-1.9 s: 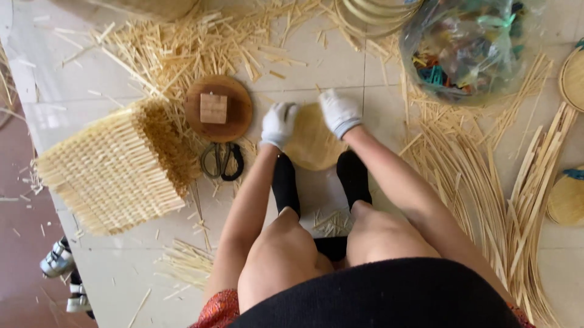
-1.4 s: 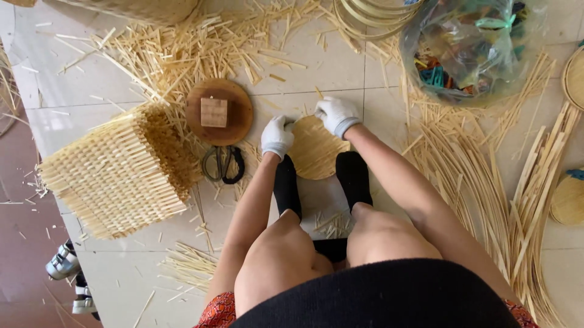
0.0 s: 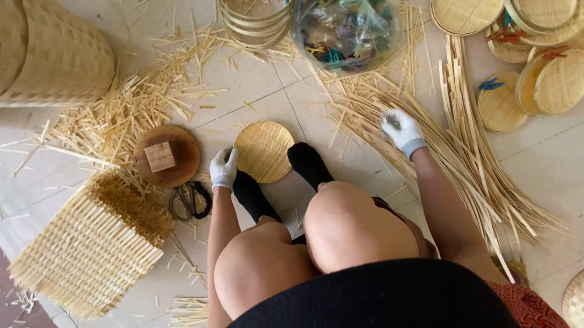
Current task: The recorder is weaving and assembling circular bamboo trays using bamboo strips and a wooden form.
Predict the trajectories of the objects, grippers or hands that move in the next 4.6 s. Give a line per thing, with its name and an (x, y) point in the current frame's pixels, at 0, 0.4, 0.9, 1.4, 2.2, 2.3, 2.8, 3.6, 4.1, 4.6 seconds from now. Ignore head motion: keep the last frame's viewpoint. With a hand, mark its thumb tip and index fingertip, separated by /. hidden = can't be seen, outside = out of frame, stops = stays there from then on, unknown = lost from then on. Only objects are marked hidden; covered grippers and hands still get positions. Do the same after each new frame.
round woven bamboo tray: (264, 151) (268, 151) (269, 156) (271, 155) (270, 162) stops
thin bamboo rim strip: hidden hidden (267, 123) (266, 125) (261, 135) (261, 134) hidden hidden hidden hidden
left hand: (236, 149)/(233, 148) (241, 150)/(237, 149) (239, 150)/(237, 149) (242, 153)/(240, 151) (247, 148)/(247, 145) (247, 148)/(247, 145) (251, 156)/(247, 144) (248, 147)/(248, 143) stops
right hand: (382, 126)/(384, 116) (388, 181)/(384, 173) (289, 113)/(278, 113) (276, 119)/(273, 118) (265, 137)/(269, 129) (264, 137)/(267, 131) (267, 133)/(268, 132) (341, 77)/(346, 48) (354, 76)/(360, 62) (267, 124)/(264, 117)

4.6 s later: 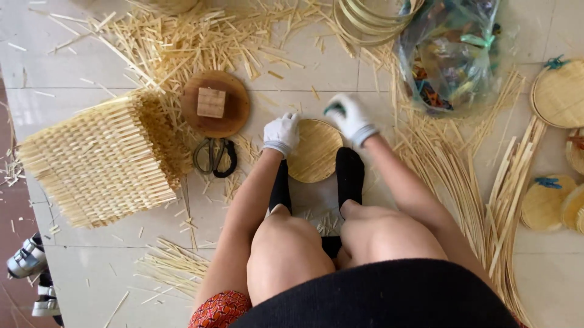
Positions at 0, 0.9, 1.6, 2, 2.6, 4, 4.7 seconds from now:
round woven bamboo tray: (312, 150) (318, 135) (326, 132) (319, 143) (316, 141) (312, 142) (315, 137)
thin bamboo rim strip: hidden (324, 102) (325, 97) (312, 113) stops
teal plastic clip: (334, 108) (279, 110) (300, 133) (314, 148) stops
left hand: (296, 125)/(297, 119) (290, 121)/(286, 120) (296, 124)/(292, 120) (290, 146)/(286, 142) (294, 118)/(289, 117) (288, 128)/(298, 108) (309, 110)/(312, 106)
right hand: (329, 113)/(330, 105) (336, 115)/(333, 103) (338, 95)/(340, 94) (333, 116)/(332, 108) (327, 115)/(325, 113) (327, 122)/(328, 113) (328, 111)/(333, 97)

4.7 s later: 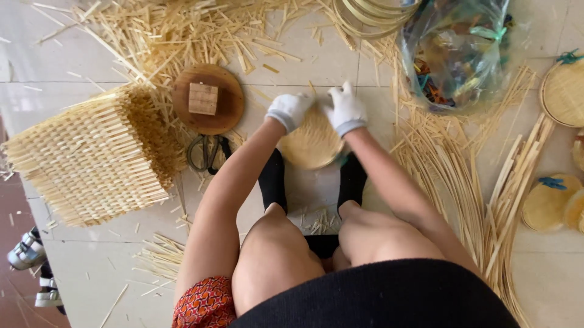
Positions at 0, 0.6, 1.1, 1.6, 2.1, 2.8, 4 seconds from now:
round woven bamboo tray: (312, 135) (314, 142) (312, 138) (315, 146) (310, 147) stops
teal plastic clip: (342, 159) hidden hidden (329, 115) (323, 122) hidden hidden
left hand: (307, 107)/(310, 103) (288, 132)/(284, 130) (306, 114)/(305, 106) (291, 129)/(292, 123) (287, 129)/(288, 121) (293, 122)/(288, 123) (295, 116)/(290, 118)
right hand: (326, 108)/(331, 93) (324, 115)/(327, 110) (328, 110)/(325, 105) (316, 124)/(325, 109) (313, 127)/(323, 111) (311, 112)/(311, 110) (314, 112)/(315, 109)

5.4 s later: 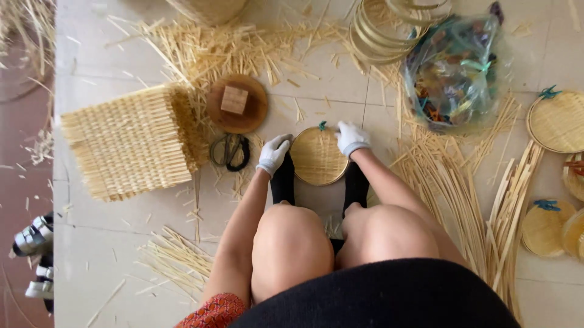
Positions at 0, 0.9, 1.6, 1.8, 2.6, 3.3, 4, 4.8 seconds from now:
round woven bamboo tray: (319, 155) (339, 154) (481, 105) hidden hidden (571, 170) stops
teal plastic clip: (322, 126) (322, 126) (459, 139) hidden hidden hidden hidden hidden
square woven bamboo mat: (125, 144) (125, 144) (125, 144) (140, 153) (306, 132) (319, 149) (317, 145) (319, 141)
round wooden form with block handle: (237, 104) (237, 104) (237, 104) (237, 104) (237, 104) (245, 112) (323, 141) (325, 138)
left hand: (287, 143)/(289, 135) (313, 149)/(311, 135) (209, 145)/(203, 136) (180, 169)/(172, 144) (309, 179)/(312, 165) (257, 116)/(235, 92) (329, 153)/(313, 126) (332, 150)/(315, 124)
right hand: (336, 135)/(341, 130) (350, 129)/(345, 115) (354, 99)/(348, 96) (362, 94)/(352, 93) (382, 117)/(364, 120) (353, 156)/(348, 145) (351, 144)/(348, 143) (355, 141)/(354, 138)

